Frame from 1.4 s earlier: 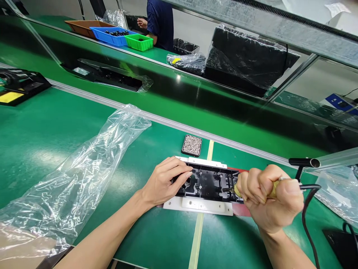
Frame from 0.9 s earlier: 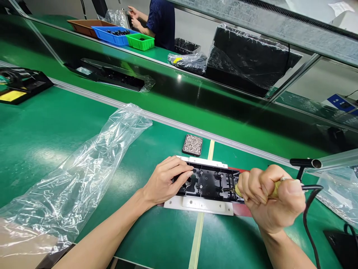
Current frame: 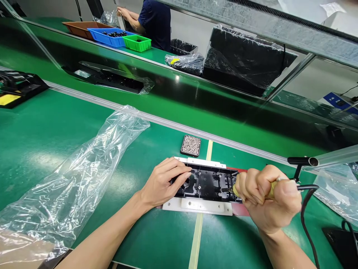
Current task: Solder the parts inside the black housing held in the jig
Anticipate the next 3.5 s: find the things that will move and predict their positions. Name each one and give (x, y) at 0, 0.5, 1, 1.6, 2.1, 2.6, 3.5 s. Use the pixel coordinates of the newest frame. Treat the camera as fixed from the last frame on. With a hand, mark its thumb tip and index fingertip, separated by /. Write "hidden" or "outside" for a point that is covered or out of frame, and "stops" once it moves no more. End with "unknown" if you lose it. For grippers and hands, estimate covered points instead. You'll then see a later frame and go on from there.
yellow-handled corded soldering iron: (261, 190) (262, 189) (258, 185) (270, 161) (256, 164) (249, 166) (254, 160)
right hand: (279, 174)/(265, 199) (282, 173)/(266, 198) (270, 167)/(265, 192) (310, 131)/(282, 155) (278, 136)/(264, 162) (268, 139)/(258, 164) (258, 138)/(249, 161)

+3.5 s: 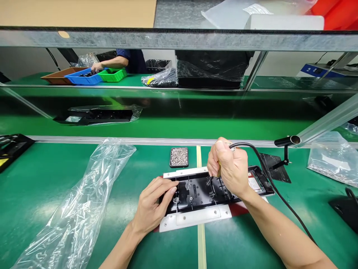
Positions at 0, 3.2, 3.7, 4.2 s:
yellow-handled corded soldering iron: (220, 161) hidden hidden (228, 162)

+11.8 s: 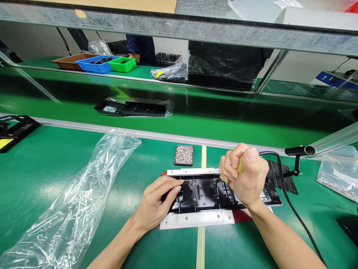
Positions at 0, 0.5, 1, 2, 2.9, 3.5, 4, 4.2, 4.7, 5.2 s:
yellow-handled corded soldering iron: (234, 169) (234, 170) (232, 169) (236, 168) (247, 162) (250, 163) (248, 166) (248, 165) (247, 167) (237, 168)
left hand: (177, 188)/(185, 182) (177, 188)/(185, 182) (179, 187)/(186, 181) (176, 188)/(184, 183) (170, 187)/(178, 184) (172, 186)/(178, 184) (140, 187)/(153, 167) (142, 176)/(152, 165) (148, 177)/(158, 169) (161, 190)/(174, 178)
right hand: (248, 145)/(240, 170) (249, 144)/(239, 169) (251, 142)/(239, 168) (246, 146)/(239, 171) (237, 148)/(245, 174) (240, 147)/(249, 173) (240, 150)/(246, 176) (241, 150)/(245, 175) (241, 149)/(238, 173) (245, 144)/(239, 171)

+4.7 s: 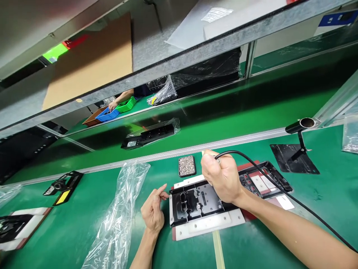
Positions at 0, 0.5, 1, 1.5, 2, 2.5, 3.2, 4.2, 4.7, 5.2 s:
yellow-handled corded soldering iron: (216, 167) (206, 171) (205, 173) (204, 172) (204, 172) (205, 172) (204, 171) (214, 167) (216, 166) (213, 168)
left hand: (157, 196)/(165, 185) (166, 205)/(175, 191) (174, 210)/(182, 196) (174, 209)/(182, 197) (176, 208)/(182, 197) stops

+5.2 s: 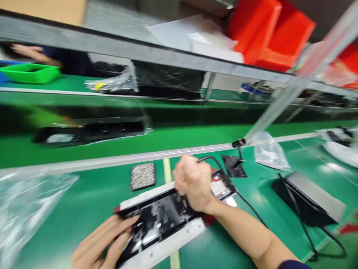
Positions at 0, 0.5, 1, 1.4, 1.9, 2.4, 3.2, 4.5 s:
yellow-handled corded soldering iron: (188, 176) (179, 181) (177, 180) (177, 180) (177, 182) stops

